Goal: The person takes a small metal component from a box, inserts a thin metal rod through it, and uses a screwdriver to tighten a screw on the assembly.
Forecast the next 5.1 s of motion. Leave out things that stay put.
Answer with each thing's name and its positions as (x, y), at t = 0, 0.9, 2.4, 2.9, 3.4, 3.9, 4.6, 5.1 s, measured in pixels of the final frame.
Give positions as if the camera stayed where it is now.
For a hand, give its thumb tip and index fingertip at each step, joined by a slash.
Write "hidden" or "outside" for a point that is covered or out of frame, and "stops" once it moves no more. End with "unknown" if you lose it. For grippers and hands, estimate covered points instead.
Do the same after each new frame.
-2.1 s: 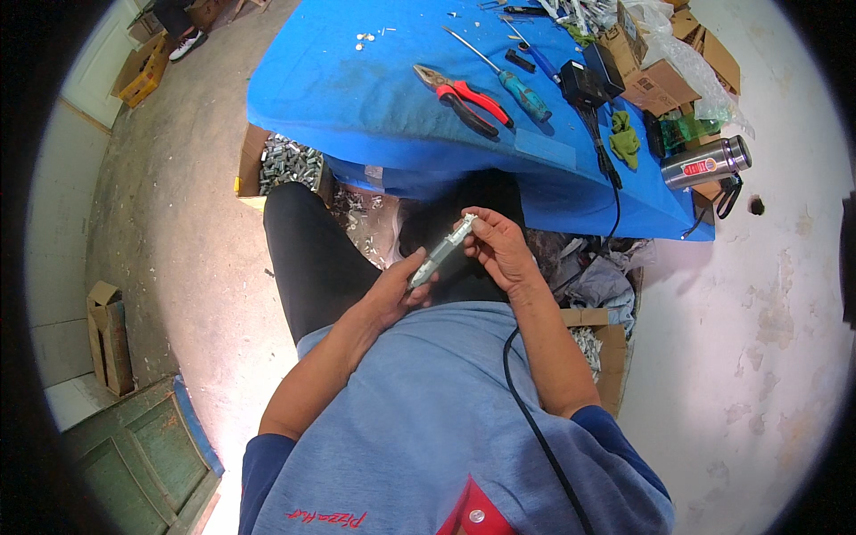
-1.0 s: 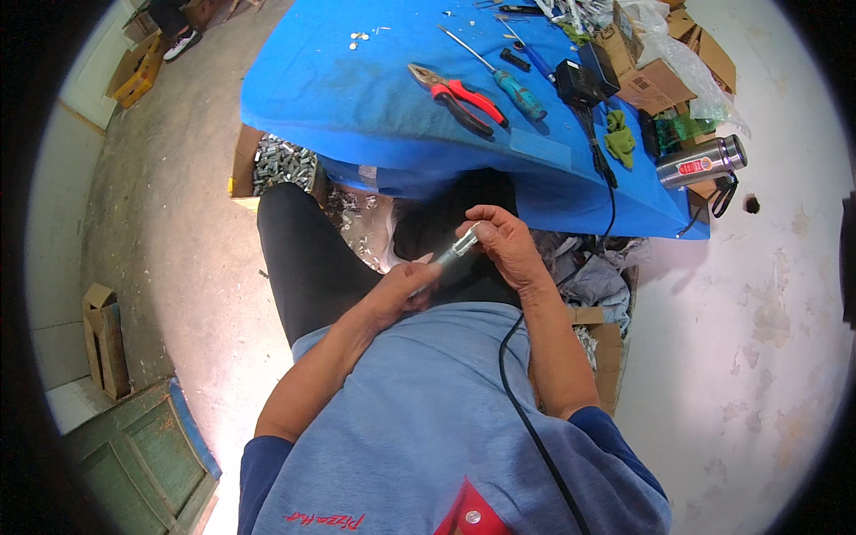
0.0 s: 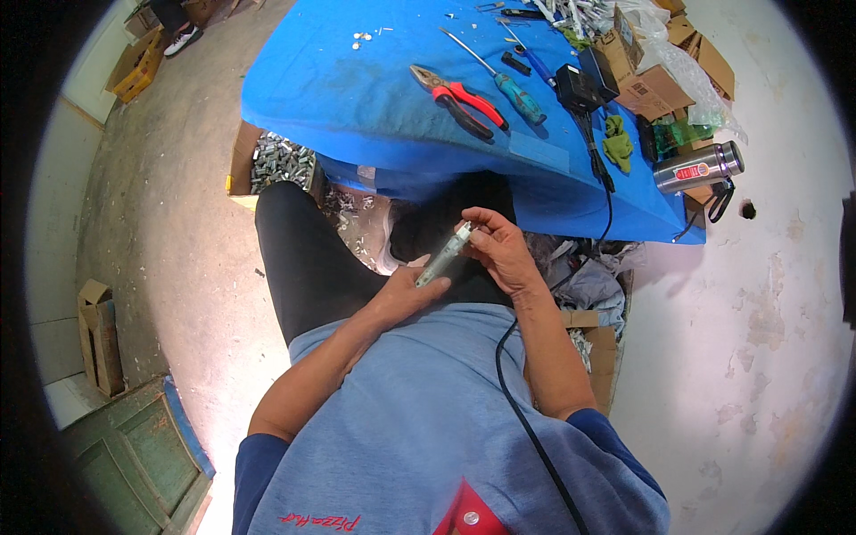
slim grey metal component with rod: (444, 255) (440, 257) (424, 253) (430, 257) (437, 250) (436, 247) (392, 149) (392, 132)
left hand: (450, 281)/(441, 295) (453, 277)/(445, 289) (435, 266)/(423, 295) (442, 274)/(427, 297) (432, 264)/(427, 289) (417, 252)/(426, 282) (373, 151)/(387, 182) (375, 134)/(391, 163)
right hand: (474, 230)/(466, 215) (461, 219)/(455, 229) (601, 325)/(608, 317) (462, 233)/(450, 225) (456, 223)/(447, 211) (452, 211)/(453, 197) (462, 108)/(478, 87) (495, 97)/(514, 81)

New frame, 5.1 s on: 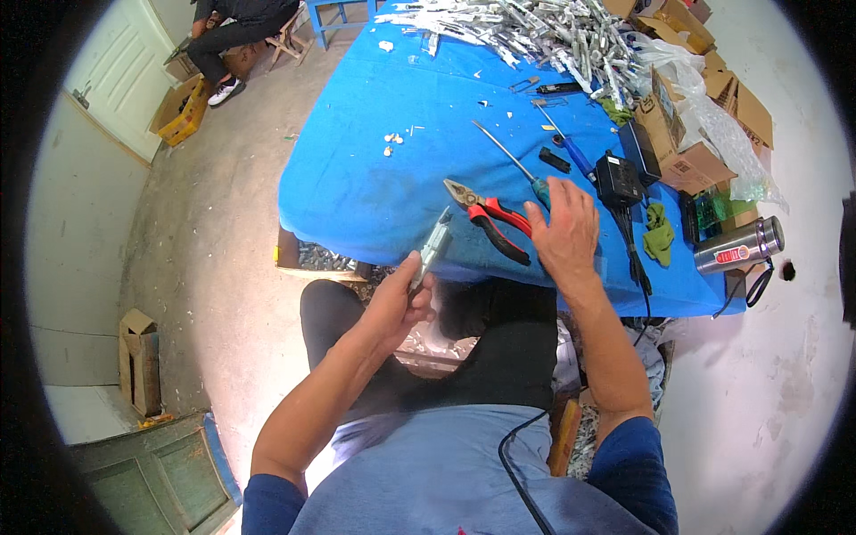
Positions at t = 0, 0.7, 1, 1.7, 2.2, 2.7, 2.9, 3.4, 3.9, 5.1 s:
slim grey metal component with rod: (429, 250) (429, 239) (430, 238) (430, 237) (427, 234) (427, 235) (428, 235) (429, 234) (424, 231) (417, 227)
teal-handled screwdriver: (538, 185) (542, 304) (533, 309) (526, 303) (534, 294) (534, 294) (533, 294) (532, 294) (531, 283) (496, 320)
left hand: (413, 252)/(429, 282) (411, 240)/(428, 271) (414, 240)/(429, 270) (416, 239)/(431, 270) (412, 236)/(428, 270) (413, 236)/(427, 272) (413, 236)/(427, 271) (413, 237)/(426, 273) (410, 235)/(422, 273) (404, 233)/(414, 274)
right hand: (533, 205)/(552, 185) (561, 322)/(558, 294) (556, 329)/(550, 302) (547, 328)/(542, 298) (555, 302)/(544, 288) (553, 314)/(547, 287) (553, 315)/(546, 285) (555, 317)/(543, 290) (551, 295)/(540, 276) (506, 345)/(501, 311)

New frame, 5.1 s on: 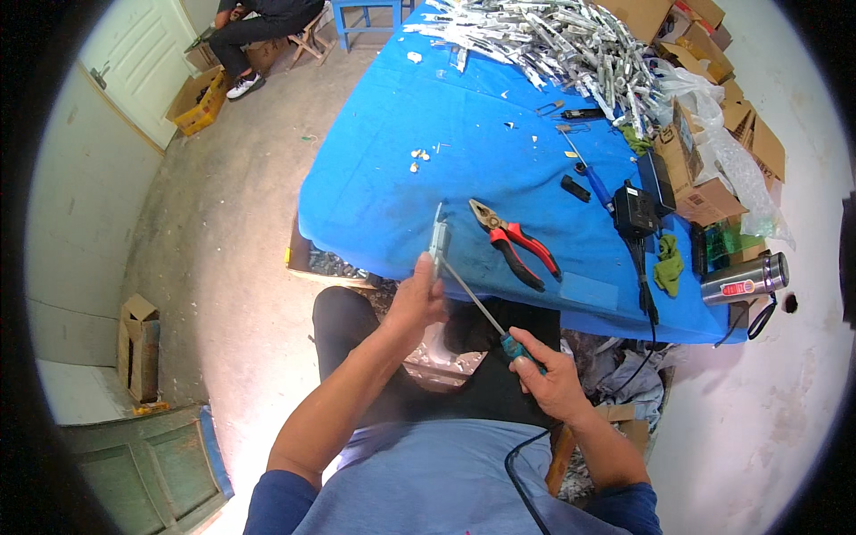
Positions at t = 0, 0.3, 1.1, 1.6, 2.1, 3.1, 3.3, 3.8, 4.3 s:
teal-handled screwdriver: (508, 341) (502, 338) (505, 331) (531, 336) (523, 332) (523, 316) stops
right hand: (517, 365)/(514, 332) (509, 366)/(507, 331) (517, 351)/(510, 323) (542, 353)/(533, 327) (537, 346)/(525, 324) (539, 328)/(525, 309) (534, 332)/(522, 307) (540, 327)/(525, 309) (537, 337)/(531, 302)

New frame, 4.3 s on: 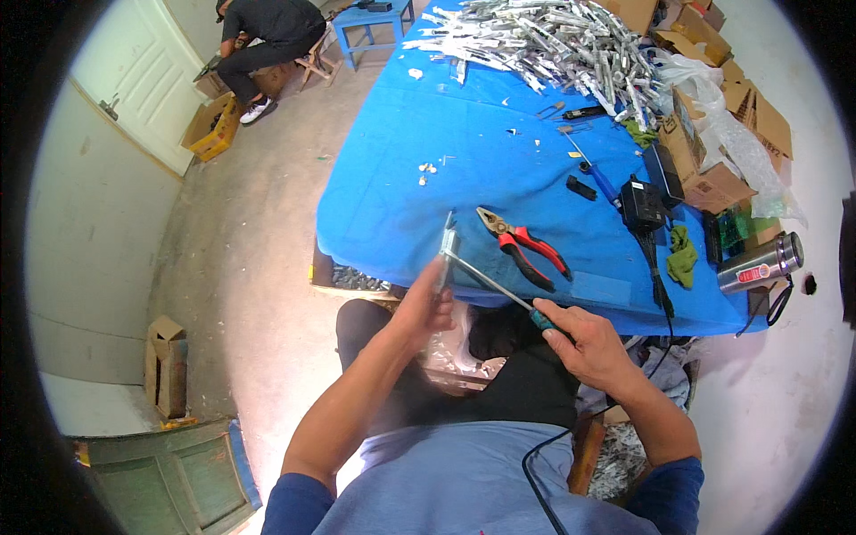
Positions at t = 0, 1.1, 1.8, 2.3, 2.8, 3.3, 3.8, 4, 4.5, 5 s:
slim grey metal component with rod: (447, 249) (440, 244) (443, 246) (441, 245) (446, 259) (450, 253) (445, 250) (446, 249) (448, 255) (484, 321)
teal-handled screwdriver: (535, 314) (522, 320) (538, 303) (527, 303) (540, 317) (543, 311) (532, 314) (535, 315) (539, 326) (531, 282)
left hand: (437, 253)/(439, 296) (441, 254)/(437, 297) (446, 253)/(432, 296) (445, 254)/(431, 298) (443, 273)/(431, 306) (444, 258)/(438, 296) (443, 257)/(430, 301) (444, 255)/(434, 297) (444, 261)/(434, 303) (466, 325)/(456, 371)
right hand: (549, 337)/(542, 303) (533, 338)/(527, 307) (551, 313)/(537, 291) (542, 323)/(531, 296) (554, 328)/(541, 307) (557, 321)/(543, 304) (545, 335)/(536, 307) (545, 329)/(536, 304) (553, 338)/(548, 312) (517, 311)/(521, 292)

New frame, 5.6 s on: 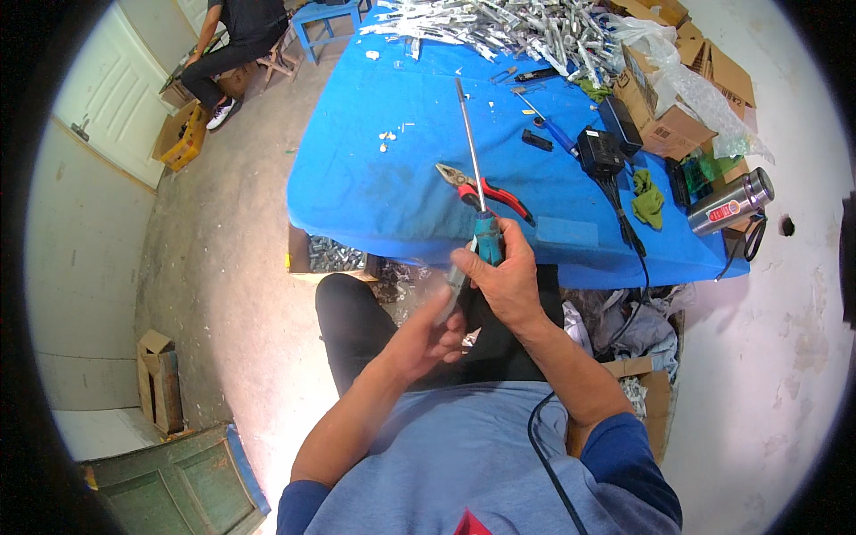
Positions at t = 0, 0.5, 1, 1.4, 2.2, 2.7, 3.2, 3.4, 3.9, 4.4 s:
slim grey metal component with rod: (455, 282) (443, 268) (433, 254) (412, 241) (405, 208) (406, 197) (406, 197) (406, 197) (406, 188) (401, 191)
teal-handled screwdriver: (486, 221) (476, 202) (447, 181) (396, 163) (341, 190) (404, 152) (477, 190) (471, 198) (507, 177) (407, 170)
left hand: (439, 281)/(452, 325) (424, 262)/(441, 300) (415, 245)/(445, 277) (393, 224)/(426, 247) (372, 221)/(386, 247) (378, 223)/(383, 246) (345, 172)/(348, 194) (352, 156)/(350, 179) (367, 170)/(363, 194) (381, 175)/(368, 194)
right hand: (455, 254)/(479, 229) (453, 227)/(467, 219) (435, 211)/(438, 198) (400, 197)/(399, 187) (372, 199)/(359, 190) (419, 172)/(417, 153) (482, 217)/(495, 191) (477, 224)/(492, 197) (514, 199)/(525, 177) (422, 185)/(426, 163)

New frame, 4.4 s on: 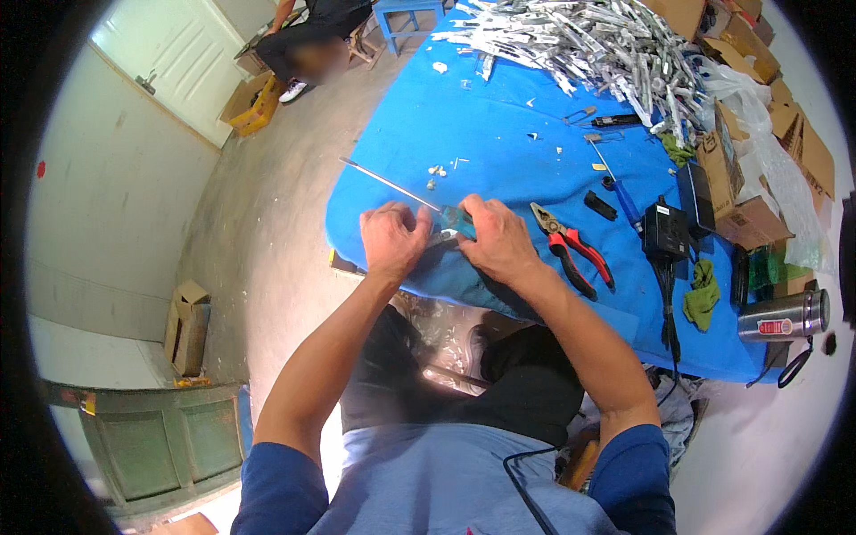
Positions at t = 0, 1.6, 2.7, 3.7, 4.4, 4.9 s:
slim grey metal component with rod: (439, 237) (459, 226) hidden (459, 223) stops
teal-handled screwdriver: (451, 214) (574, 306) (550, 298) (560, 261) (549, 270) (548, 276)
left hand: (424, 211)/(409, 227) (454, 241)/(432, 241) unknown
right hand: (464, 233)/(472, 210) (585, 329)/(580, 296) (565, 316)/(556, 289) (581, 274)/(567, 256) (568, 280)/(552, 264) (565, 293)/(552, 268)

